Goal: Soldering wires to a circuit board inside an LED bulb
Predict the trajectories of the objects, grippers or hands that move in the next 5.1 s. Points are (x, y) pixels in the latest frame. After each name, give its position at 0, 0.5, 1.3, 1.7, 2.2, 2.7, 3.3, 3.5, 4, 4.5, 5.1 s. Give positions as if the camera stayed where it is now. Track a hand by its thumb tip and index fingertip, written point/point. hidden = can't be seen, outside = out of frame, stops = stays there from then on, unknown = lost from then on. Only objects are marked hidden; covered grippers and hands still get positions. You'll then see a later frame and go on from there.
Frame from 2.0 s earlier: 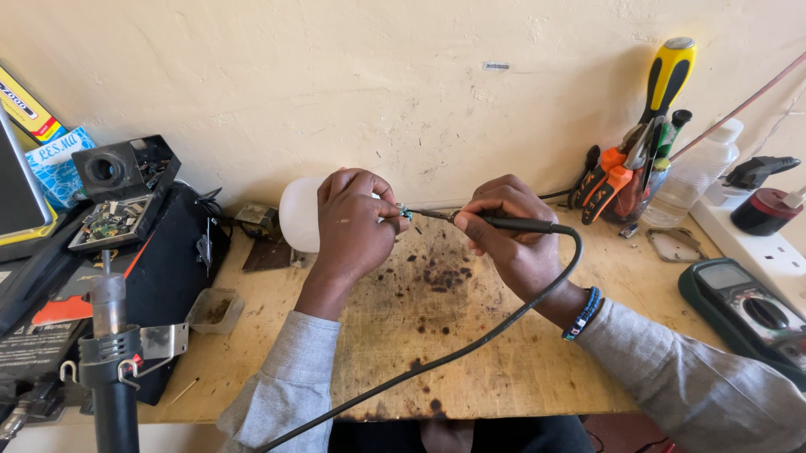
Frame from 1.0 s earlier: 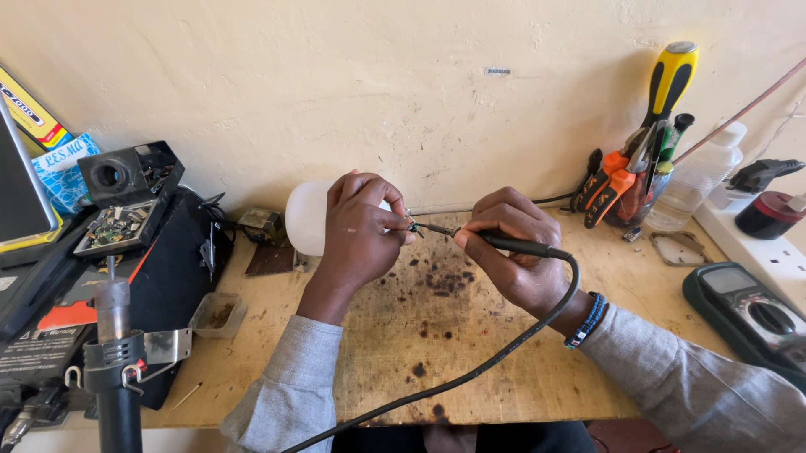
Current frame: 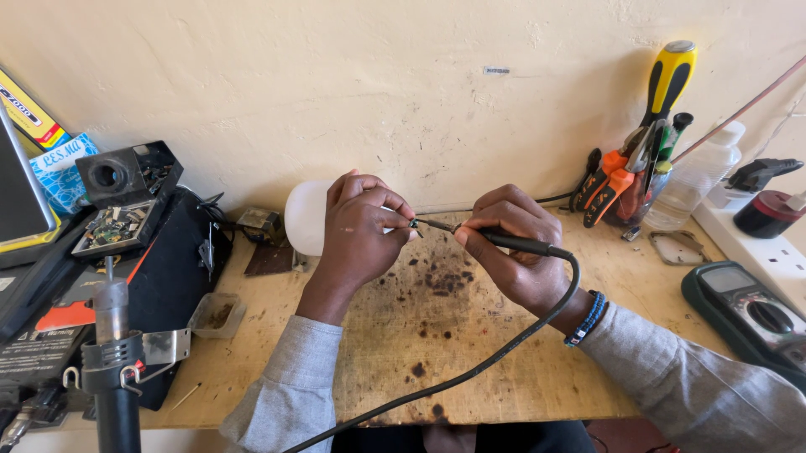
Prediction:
black soldering iron: (496, 238) (496, 236) (497, 235) (480, 214) (475, 199) (466, 208) (478, 216) (483, 211) stops
white LED bulb: (319, 218) (318, 218) (317, 218) (318, 218) (333, 219) stops
small green circuit board: (413, 224) (414, 222) (416, 223) (417, 221) (434, 222) (435, 228) stops
left hand: (413, 232)/(413, 227) (412, 229)/(413, 225) (413, 230)/(411, 226) (413, 229)/(412, 226) (436, 225)/(434, 223) (436, 239)/(431, 234) (433, 240)/(424, 240) (435, 240)/(425, 240) (424, 231)/(429, 216) (437, 227)/(428, 225) (431, 229)/(428, 225)
right hand: (457, 225)/(466, 230) (457, 223)/(466, 228) (457, 223)/(468, 227) (461, 213)/(467, 199) (451, 221)/(451, 195) (443, 236)/(450, 204) (442, 243)/(455, 233) (443, 236)/(464, 224) stops

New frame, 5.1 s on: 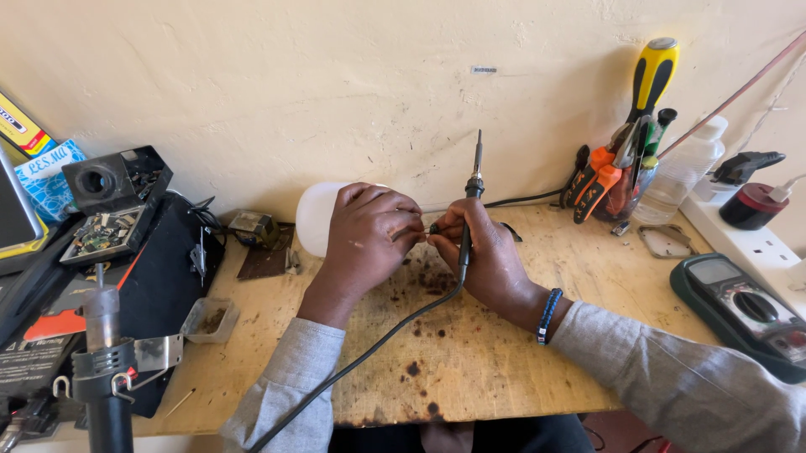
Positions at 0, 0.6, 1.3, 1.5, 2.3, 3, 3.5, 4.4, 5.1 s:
black soldering iron: (472, 204) (472, 205) (465, 212) (463, 210) (463, 209) (471, 214) (485, 198) (485, 227) (485, 231)
white LED bulb: (326, 219) (326, 220) (322, 221) (322, 220) (323, 220) (322, 222) (311, 221) stops
small green circuit board: (429, 232) (428, 231) (427, 233) (424, 232) (428, 227) (420, 226) (405, 220) stops
left hand: (423, 228)/(419, 225) (423, 229)/(420, 227) (408, 213)/(413, 208) (406, 217)/(408, 230) (419, 238)/(408, 235) (423, 235)/(410, 232) (404, 225)/(394, 225) stops
right hand: (434, 236)/(450, 220) (436, 234)/(449, 219) (429, 240)/(440, 224) (430, 241)/(439, 224) (437, 236)/(440, 224) (454, 219)/(441, 195) (455, 195)/(466, 180) (457, 210)/(455, 218) (459, 216)/(457, 218)

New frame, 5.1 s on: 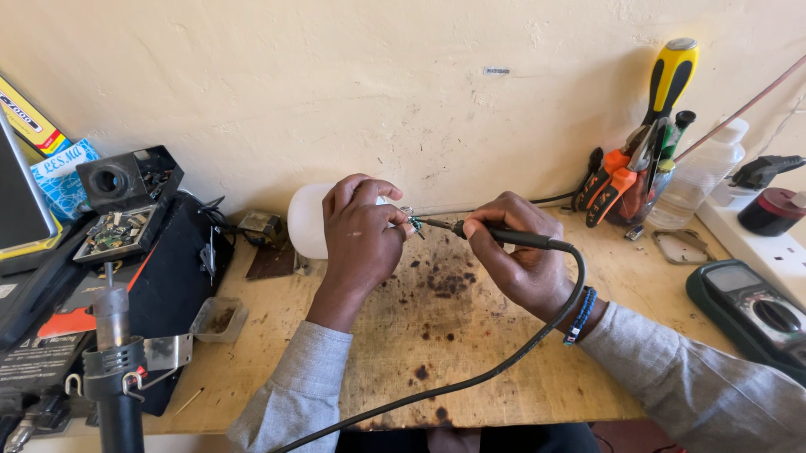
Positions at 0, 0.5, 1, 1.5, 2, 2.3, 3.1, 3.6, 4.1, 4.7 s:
right hand: (470, 218)/(468, 221) (465, 221)/(465, 224) (462, 226)/(464, 226) (465, 228)/(463, 231) (466, 230)/(464, 234) (467, 229)/(465, 235) (464, 233)/(467, 243) (467, 235)/(469, 245) (469, 233)/(472, 246) (471, 228)/(471, 239)

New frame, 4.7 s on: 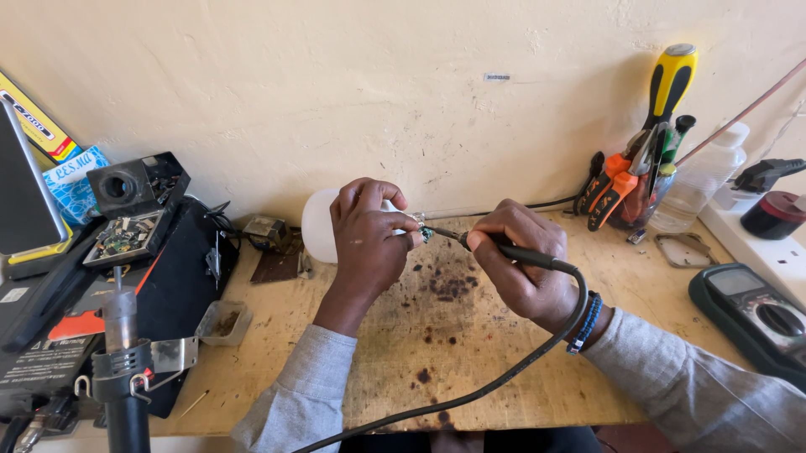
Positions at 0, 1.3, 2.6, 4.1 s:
right hand: (472, 231)/(473, 242) (468, 239)/(467, 246) (461, 245)/(461, 246) (466, 236)/(467, 238)

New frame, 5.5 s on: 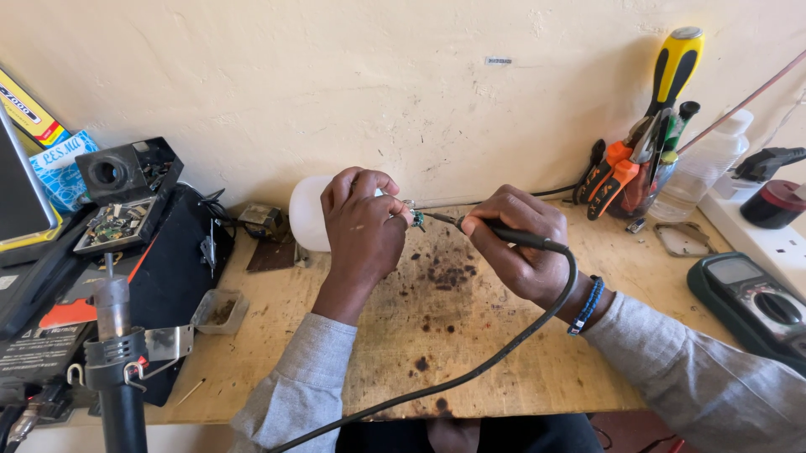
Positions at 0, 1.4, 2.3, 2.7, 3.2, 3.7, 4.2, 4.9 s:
black soldering iron: (497, 232) (498, 236) (482, 238) (490, 230) (491, 229) (494, 226) stops
small green circuit board: (417, 216) (417, 215) (414, 215) (412, 212) (411, 225) (405, 233) stops
left hand: (403, 219)/(405, 224) (405, 216)/(407, 219) (400, 213)/(404, 218) (405, 212)/(403, 214) (391, 196)/(395, 196) (285, 150)/(295, 164) (300, 262)/(289, 281) (337, 279)/(325, 272)
right hand: (467, 218)/(467, 223) (471, 228)/(475, 241) (452, 228)/(457, 235) (463, 215)/(468, 221) (465, 208)/(470, 220) (467, 206)/(472, 215) stops

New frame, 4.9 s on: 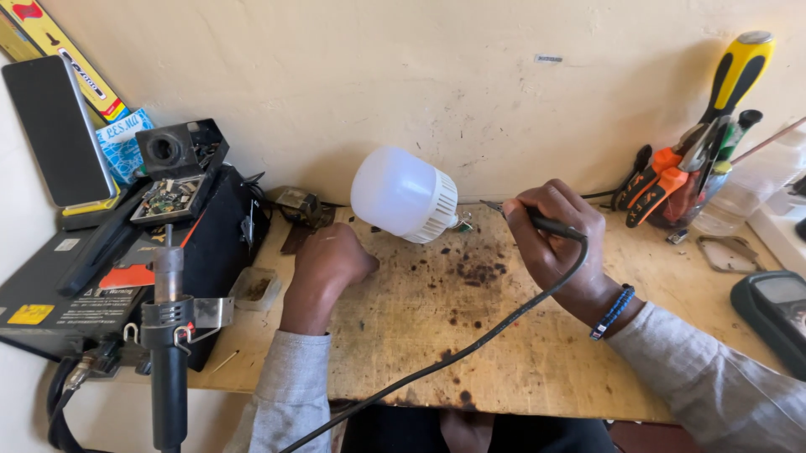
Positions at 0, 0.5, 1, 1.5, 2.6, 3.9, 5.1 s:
black soldering iron: (534, 220) (534, 216) (536, 216) (532, 214) (524, 215) (313, 203) (325, 209)
white LED bulb: (403, 195) (403, 195) (427, 200) (394, 201) (376, 204) stops
small green circuit board: (463, 226) (463, 226) (466, 227) (453, 216) stops
short piece of solder wire: hidden hidden hidden hidden (419, 174) (283, 149) (285, 138)
left hand: (370, 267)/(357, 259) (376, 260)/(369, 265) (418, 161)/(415, 157) (367, 157)/(363, 149) (401, 155)/(407, 151) (269, 139)/(260, 129) (273, 138)/(265, 127)
right hand: (508, 196)/(514, 208) (510, 194)/(516, 207) (512, 195)/(518, 205) (509, 193)/(514, 205) (510, 200)/(512, 195) (287, 210)/(313, 223) (306, 212)/(321, 227)

